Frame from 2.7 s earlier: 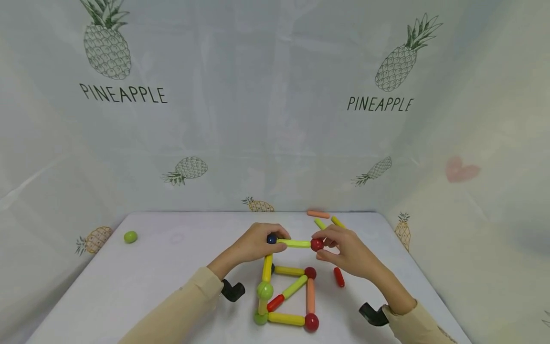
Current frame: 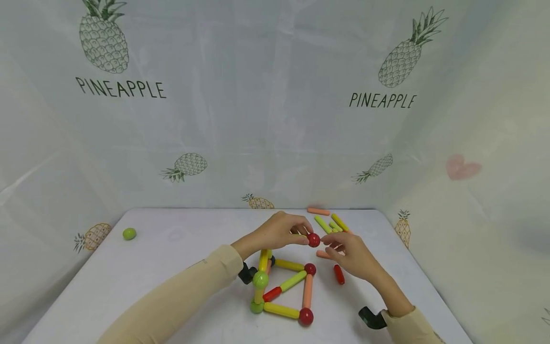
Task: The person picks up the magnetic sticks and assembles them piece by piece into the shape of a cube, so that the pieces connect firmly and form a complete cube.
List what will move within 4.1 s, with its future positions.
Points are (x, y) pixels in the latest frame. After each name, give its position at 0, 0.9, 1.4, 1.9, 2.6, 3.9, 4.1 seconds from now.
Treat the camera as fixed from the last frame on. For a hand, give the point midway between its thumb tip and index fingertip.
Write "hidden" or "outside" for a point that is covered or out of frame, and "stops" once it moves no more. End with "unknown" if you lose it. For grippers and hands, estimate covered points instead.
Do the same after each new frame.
right hand: (325, 249) (326, 254) (321, 257) (318, 259) (316, 260) (349, 257) (346, 252)

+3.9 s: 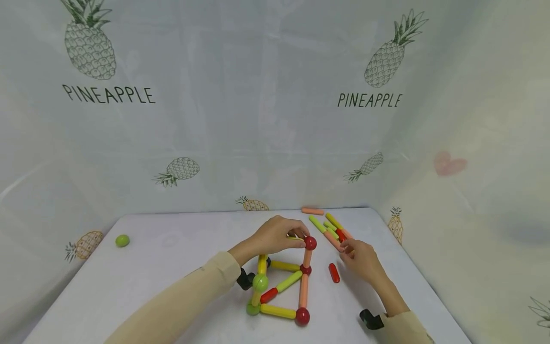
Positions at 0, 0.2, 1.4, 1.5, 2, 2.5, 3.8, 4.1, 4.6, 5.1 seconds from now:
magnetic stick cube frame: (282, 280) (282, 280) (283, 280) (283, 280) (282, 280) (282, 280) (284, 267) stops
salmon magnetic stick: (308, 259) (308, 259) (308, 259) (308, 258) (308, 259) (308, 258) (294, 240) stops
salmon magnetic stick: (333, 241) (333, 241) hidden hidden hidden (332, 266) (322, 254) (318, 242) (313, 238) (306, 236)
long lime magnetic stick: (317, 224) (317, 224) (316, 232) (315, 232) (312, 236) (312, 236) (312, 236) (312, 236) hidden hidden
left hand: (309, 245) (309, 245) (310, 245) (310, 245) (310, 246) (309, 244) (294, 230) stops
right hand: (342, 255) (339, 250) (326, 246) (326, 245) (328, 244) (325, 273) (319, 262) (315, 248) (312, 243) (307, 242)

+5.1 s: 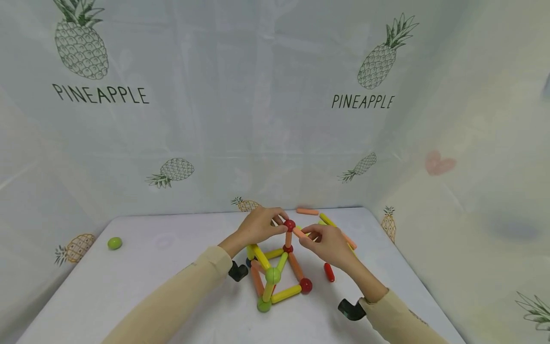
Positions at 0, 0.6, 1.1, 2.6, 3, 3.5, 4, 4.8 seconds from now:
magnetic stick cube frame: (279, 268) (279, 267) (279, 267) (273, 276) (270, 281) (278, 285) stops
salmon magnetic stick: (289, 239) (289, 239) (288, 240) (274, 244) (266, 246) (269, 250) stops
salmon magnetic stick: (302, 236) (301, 238) (300, 237) (290, 238) (282, 237) (286, 238) stops
left hand: (289, 228) (292, 228) (293, 231) (242, 262) (244, 272) (256, 280) (254, 270) (281, 237)
right hand: (303, 242) (303, 241) (303, 239) (293, 240) (289, 239) (293, 240) (295, 243) (296, 245)

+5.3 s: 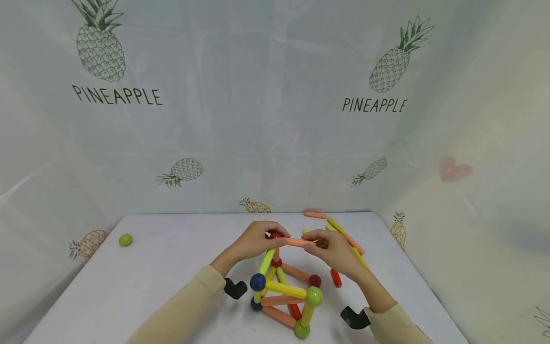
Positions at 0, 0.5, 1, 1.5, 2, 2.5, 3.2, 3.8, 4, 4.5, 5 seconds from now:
green magnetic ball: (125, 240) (125, 240) (125, 240) (125, 240) (125, 240) (125, 240) (125, 240) (125, 241) (135, 239) (177, 226) (225, 218)
left hand: (290, 243) (289, 243) (289, 243) (290, 243) (289, 243) (264, 227) (140, 232) (122, 244) (133, 242) (177, 230) (227, 222)
right hand: (305, 247) (338, 235) (350, 231) (314, 247) (309, 252) stops

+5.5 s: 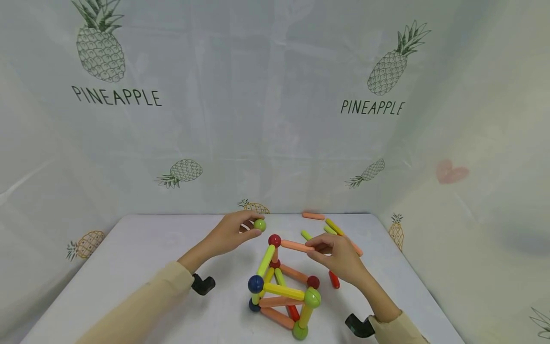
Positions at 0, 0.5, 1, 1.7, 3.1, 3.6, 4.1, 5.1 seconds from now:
green magnetic ball: (260, 225) (273, 226) (280, 228) (284, 230) (294, 233) (306, 241) (312, 243) (318, 254)
left hand: (263, 228) (276, 229) (283, 232) (287, 234) (294, 236) (307, 245) (313, 246) (316, 250)

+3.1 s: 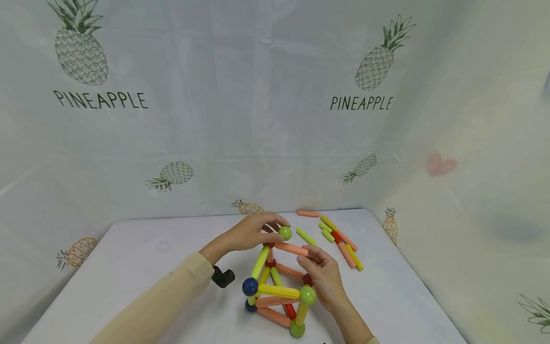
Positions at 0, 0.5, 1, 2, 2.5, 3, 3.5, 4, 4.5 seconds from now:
green magnetic ball: (285, 233) (298, 241) (304, 243) (312, 253) (314, 257) (316, 258) (315, 256) (313, 251) (313, 249)
left hand: (288, 235) (300, 244) (306, 244) (309, 248) (275, 240) (281, 249) (288, 248) (287, 245) (286, 244)
right hand: (301, 254) (302, 253) (301, 255) (299, 256) (301, 257) (302, 260) (303, 260) (340, 254) (349, 259)

